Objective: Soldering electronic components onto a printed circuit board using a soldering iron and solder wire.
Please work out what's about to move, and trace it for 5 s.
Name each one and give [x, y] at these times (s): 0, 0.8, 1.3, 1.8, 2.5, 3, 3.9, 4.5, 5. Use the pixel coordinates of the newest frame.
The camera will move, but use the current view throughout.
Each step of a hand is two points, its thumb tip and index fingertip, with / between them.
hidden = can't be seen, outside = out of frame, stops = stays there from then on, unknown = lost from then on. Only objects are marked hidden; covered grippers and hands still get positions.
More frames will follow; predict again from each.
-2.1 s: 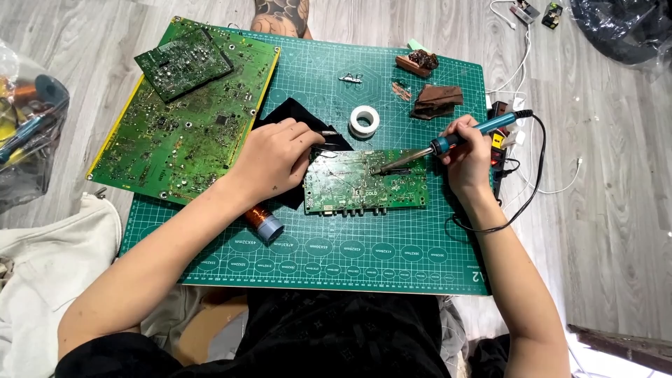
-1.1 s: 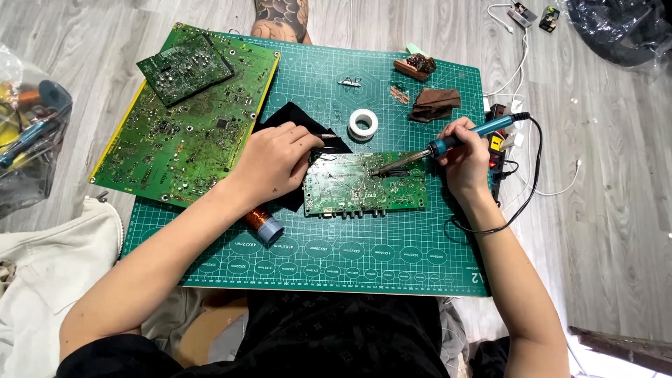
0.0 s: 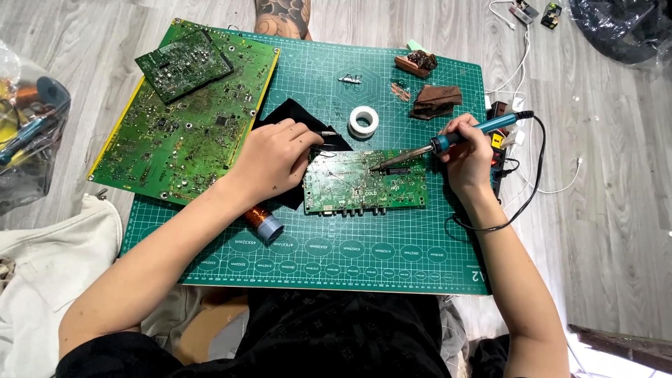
right hand: [463, 122]/[453, 129] [464, 121]/[454, 128] [464, 121]/[452, 130] [466, 121]/[453, 129] [468, 120]/[453, 127] [466, 118]/[453, 126] [478, 115]/[462, 128] [473, 116]/[457, 127] [478, 114]/[462, 127]

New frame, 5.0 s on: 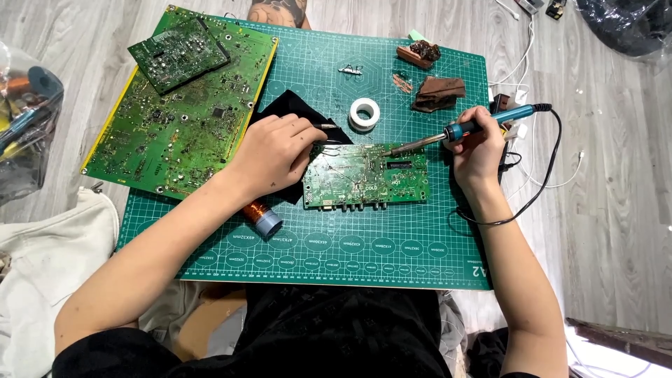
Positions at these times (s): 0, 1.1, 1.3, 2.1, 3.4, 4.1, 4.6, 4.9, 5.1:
teal soldering iron: [460, 129] [462, 129] [463, 129] [463, 129] [468, 128] [448, 139] [442, 138] stops
curved black tweezers: [319, 149] [318, 147] [318, 148] [319, 147] [313, 139] [331, 169] stops
left hand: [309, 140]/[320, 137] [308, 139]/[319, 137] [308, 140]/[318, 138] [308, 140]/[319, 136] [303, 133]/[321, 126] [327, 151]/[330, 153] [330, 160]/[322, 160] stops
right hand: [483, 107]/[466, 119] [485, 108]/[468, 120] [486, 108]/[470, 119] [487, 107]/[470, 118] [494, 106]/[477, 119] [465, 114]/[449, 128] [454, 115]/[441, 128] stops

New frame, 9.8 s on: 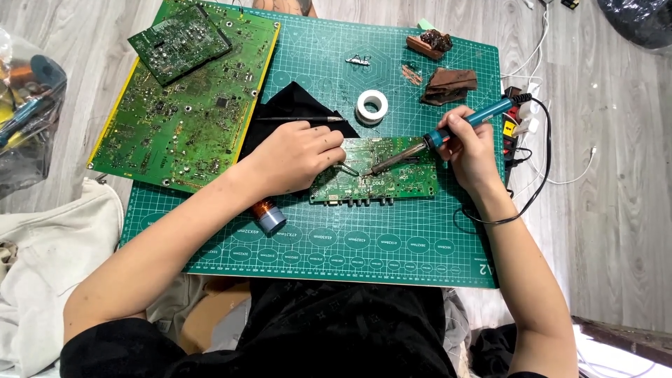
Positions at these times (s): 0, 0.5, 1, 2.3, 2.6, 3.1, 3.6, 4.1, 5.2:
curved black tweezers: [340, 166] [340, 166] [341, 166] [344, 168] [342, 168] [335, 178] [335, 184] [333, 187] [335, 179]
left hand: [337, 151]/[337, 151] [337, 151]/[337, 150] [336, 150]/[337, 150] [336, 157]/[336, 154] [335, 163]/[336, 154] [333, 178]/[331, 170] [333, 183]/[333, 179] [339, 188]/[332, 185] [332, 170]/[318, 176]
right hand: [452, 115]/[443, 125] [451, 115]/[443, 127] [451, 114]/[442, 126] [451, 115]/[442, 127] [452, 115]/[444, 126] [461, 113]/[451, 126] [460, 114]/[450, 127] [462, 113]/[452, 126] [466, 111]/[455, 126]

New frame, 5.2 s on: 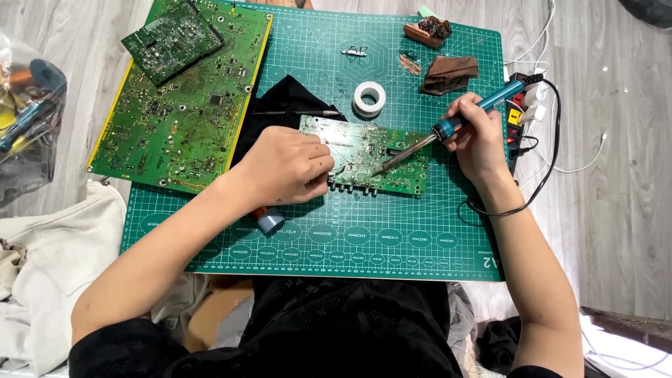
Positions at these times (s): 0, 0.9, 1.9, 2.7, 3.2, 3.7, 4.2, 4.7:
teal soldering iron: [450, 126] [485, 124] [480, 121] [439, 139] [443, 138] [440, 142] [439, 141] [444, 138]
left hand: [326, 165]/[313, 171] [331, 184]/[326, 180] [332, 179]/[330, 175] [330, 182]/[322, 179] [329, 179]/[325, 178] stops
right hand: [464, 98]/[453, 113] [505, 86]/[494, 107] [494, 83]/[485, 106] [448, 110]/[438, 130] [456, 109]/[446, 129] [450, 113]/[442, 133] [451, 111]/[444, 130] [460, 106]/[451, 127]

